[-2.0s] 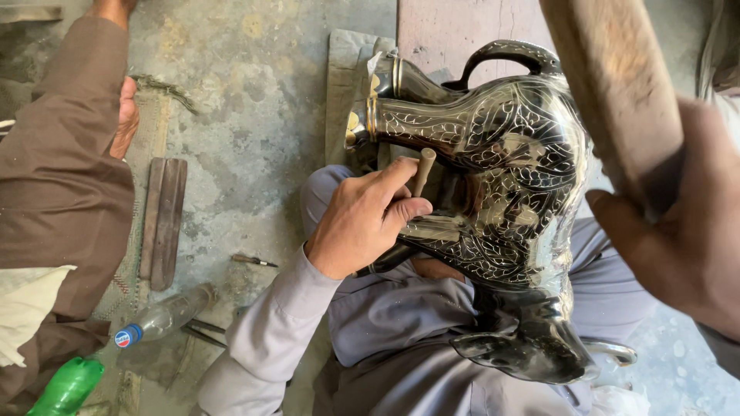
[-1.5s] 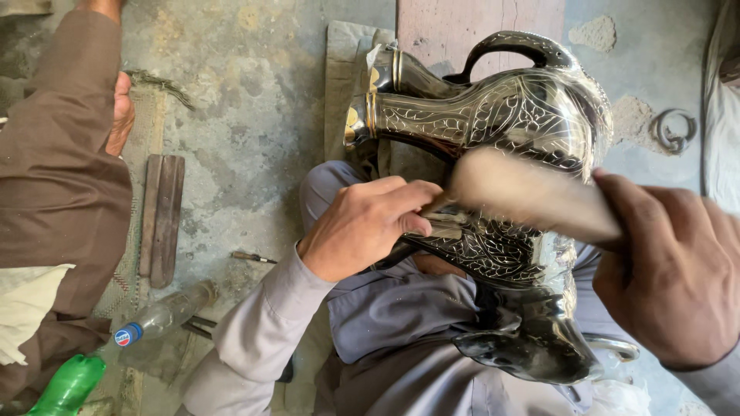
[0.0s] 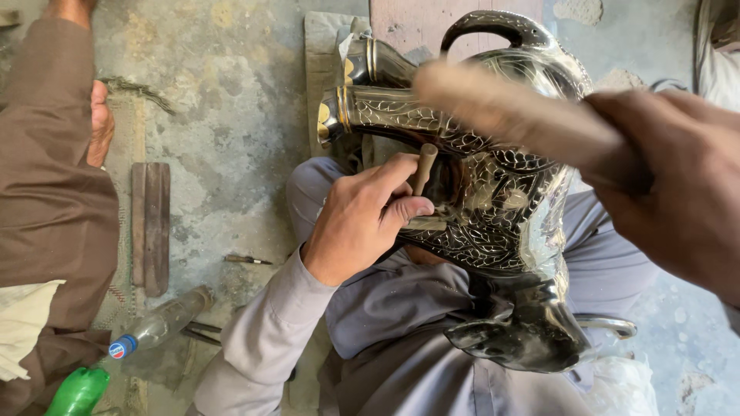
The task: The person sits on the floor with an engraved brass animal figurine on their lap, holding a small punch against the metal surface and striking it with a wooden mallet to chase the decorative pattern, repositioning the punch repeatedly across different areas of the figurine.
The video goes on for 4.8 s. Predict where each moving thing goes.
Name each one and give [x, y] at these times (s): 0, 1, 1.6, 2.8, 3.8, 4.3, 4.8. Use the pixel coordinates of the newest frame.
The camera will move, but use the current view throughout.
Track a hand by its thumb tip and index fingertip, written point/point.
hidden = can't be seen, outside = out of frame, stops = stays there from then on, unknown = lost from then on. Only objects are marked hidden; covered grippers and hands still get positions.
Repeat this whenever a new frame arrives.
wooden mallet stick: [561, 133] [629, 245] [616, 67] [369, 200] [436, 75] [330, 186] [277, 200]
small engraving punch: [421, 176] [365, 193] [366, 157] hidden [350, 191] [340, 219] [331, 200]
left hand: [434, 203]/[421, 163] [391, 197]/[380, 192] [387, 181]/[362, 163] [348, 220]/[338, 228] [368, 201]/[342, 180] [359, 214]/[340, 216] [360, 205]/[340, 208]
right hand: [592, 171]/[595, 107] [590, 253]/[635, 216] [596, 140]/[596, 107] [471, 204]/[374, 131] [493, 93]/[440, 75] [355, 169]/[325, 130] [323, 152]/[268, 123]

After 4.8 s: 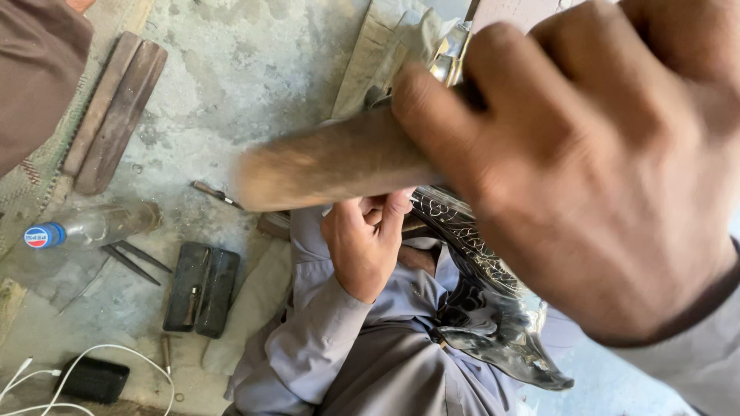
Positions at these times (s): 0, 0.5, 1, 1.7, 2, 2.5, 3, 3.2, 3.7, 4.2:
wooden mallet stick: [405, 144] [581, 145] [674, 111] [518, 120] [508, 110] [584, 181] [575, 267] [569, 267] [618, 224] [586, 257]
small engraving punch: [384, 169] [395, 142] [452, 144] [394, 167] [397, 164] [438, 166] [458, 200] [457, 192] [431, 157] [443, 183]
left hand: [406, 186]/[382, 181] [422, 158]/[392, 139] [449, 176]/[449, 126] [421, 173]/[395, 167] [421, 172]/[393, 169] [445, 194]/[437, 156] [425, 201]/[457, 191] [430, 199]/[457, 182] [440, 187]/[429, 147] [424, 191]/[452, 172]
right hand: [481, 118]/[456, 64] [658, 179]/[622, 112] [644, 182]/[637, 145] [577, 123]/[550, 77] [567, 126]/[558, 49] [636, 208]/[625, 161] [584, 282]/[611, 244] [570, 284]/[592, 244] [580, 248]/[630, 216] [567, 282]/[606, 244]

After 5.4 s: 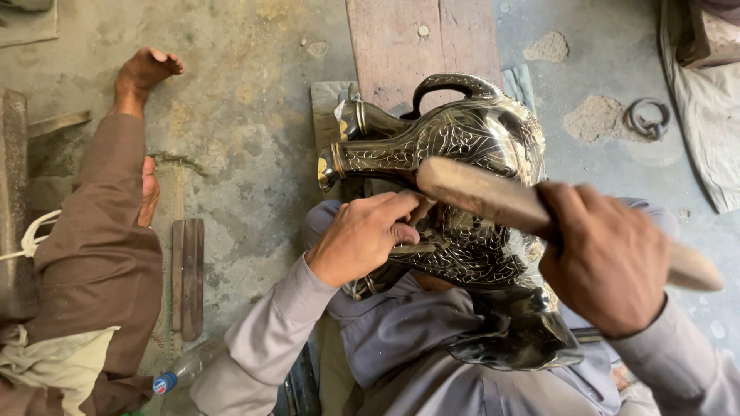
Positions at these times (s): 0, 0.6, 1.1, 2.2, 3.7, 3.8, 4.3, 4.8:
wooden mallet stick: [555, 222] [539, 203] [573, 195] [586, 234] [430, 166] [418, 153] [542, 238] [559, 243]
small engraving punch: [417, 215] [389, 230] [410, 222] [434, 243] [361, 229] [363, 224] [411, 247] [431, 245]
left hand: [412, 228]/[414, 210] [407, 236]/[391, 215] [419, 239]/[417, 200] [413, 252]/[431, 231] [380, 230]/[360, 232] [383, 230]/[364, 226] [408, 258]/[411, 226] [407, 252]/[432, 229]
right hand: [554, 225]/[551, 181] [547, 204]/[532, 174] [574, 228]/[580, 177] [556, 251]/[575, 216] [456, 161]/[417, 125] [491, 168]/[441, 124] [593, 258]/[572, 200] [570, 255]/[574, 212]

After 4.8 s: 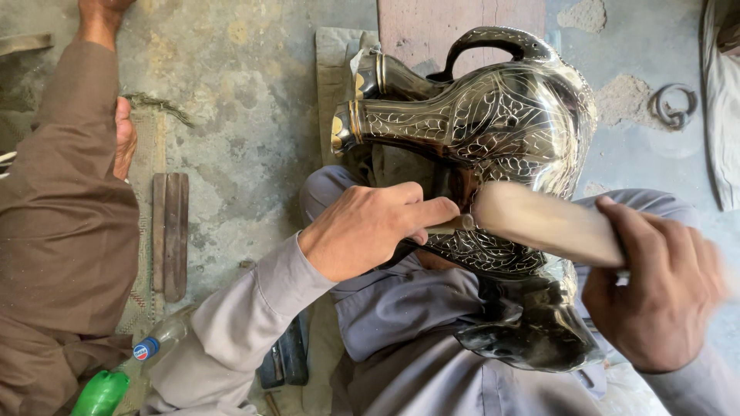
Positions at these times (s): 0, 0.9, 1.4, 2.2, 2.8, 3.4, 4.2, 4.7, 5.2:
wooden mallet stick: [590, 235] [559, 152] [526, 156] [566, 199] [608, 181] [538, 88] [656, 209] [638, 210] [480, 89]
small engraving punch: [449, 225] [379, 175] [398, 188] [428, 197] [395, 179] [392, 192] [469, 207] [401, 181] [386, 187]
left hand: [420, 231]/[451, 209] [402, 192]/[373, 180] [412, 209]/[390, 183] [408, 208]/[434, 183] [419, 189]/[394, 183] [415, 194]/[392, 190] [462, 225]/[477, 192] [418, 192]/[403, 177] [410, 193]/[391, 187]
right hand: [597, 247]/[615, 203] [610, 167]/[583, 115] [575, 163]/[563, 104] [581, 237]/[590, 177] [648, 221]/[654, 162] [508, 91]/[509, 69] [638, 251]/[663, 197] [670, 241]/[679, 189] [543, 95]/[527, 67]

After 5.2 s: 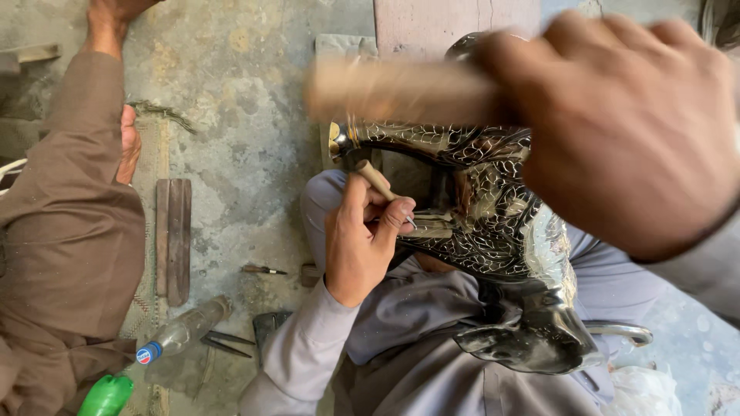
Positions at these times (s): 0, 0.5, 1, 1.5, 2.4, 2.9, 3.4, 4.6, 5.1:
wooden mallet stick: [474, 92] [495, 94] [516, 130] [637, 216] [590, 158] [491, 155] [616, 218] [637, 138] [597, 151]
small engraving punch: [385, 191] [383, 207] [404, 200] [458, 220] [415, 197] [400, 210] [418, 190] [456, 192] [417, 187]
left hand: [409, 196]/[390, 190] [406, 206]/[385, 208] [423, 210]/[406, 200] [443, 233]/[462, 206] [432, 215]/[411, 200] [421, 222]/[403, 213] [436, 207]/[423, 184] [455, 211]/[456, 179] [442, 201]/[420, 190]
right hand: [537, 97]/[520, 69] [398, 128]/[458, 91] [579, 126]/[518, 72] [634, 242]/[658, 186] [641, 190]/[632, 129] [562, 167]/[508, 113] [659, 241]/[646, 169] [624, 195]/[639, 132] [650, 186]/[632, 122]

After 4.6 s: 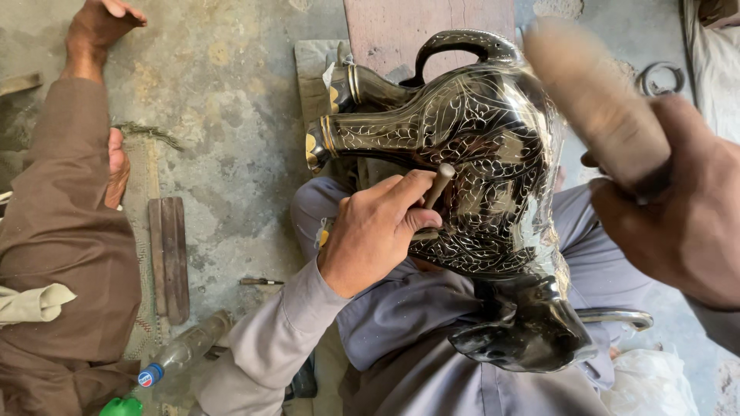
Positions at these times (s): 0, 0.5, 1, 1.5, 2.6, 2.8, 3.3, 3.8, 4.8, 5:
wooden mallet stick: [613, 121] [573, 138] [510, 99] [517, 98] [613, 153] [662, 169] [664, 248] [644, 272] [636, 249] [657, 218]
small engraving punch: [436, 191] [397, 189] [415, 188] [403, 186] [465, 191] [481, 202] [406, 204] [351, 248] [460, 78] [482, 46]
engraved brass elephant figurine: [491, 187] [491, 187] [491, 187] [491, 187] [495, 190] [493, 191] [493, 188] [474, 182] [511, 172] [521, 159]
left hand: [437, 210]/[435, 178] [423, 201]/[401, 192] [432, 208]/[409, 200] [428, 204]/[403, 194] [466, 216]/[463, 185] [461, 219]/[485, 194] [414, 220]/[410, 193] [372, 256]/[357, 242] [493, 103]/[466, 68] [520, 61]/[490, 41]
right hand: [605, 180]/[615, 115] [630, 170]/[605, 107] [590, 132]/[557, 90] [577, 122]/[551, 55] [664, 186]/[641, 132] [642, 199]/[650, 160] [638, 279]/[653, 262] [609, 281]/[634, 291] [605, 269]/[627, 250] [628, 231]/[648, 213]

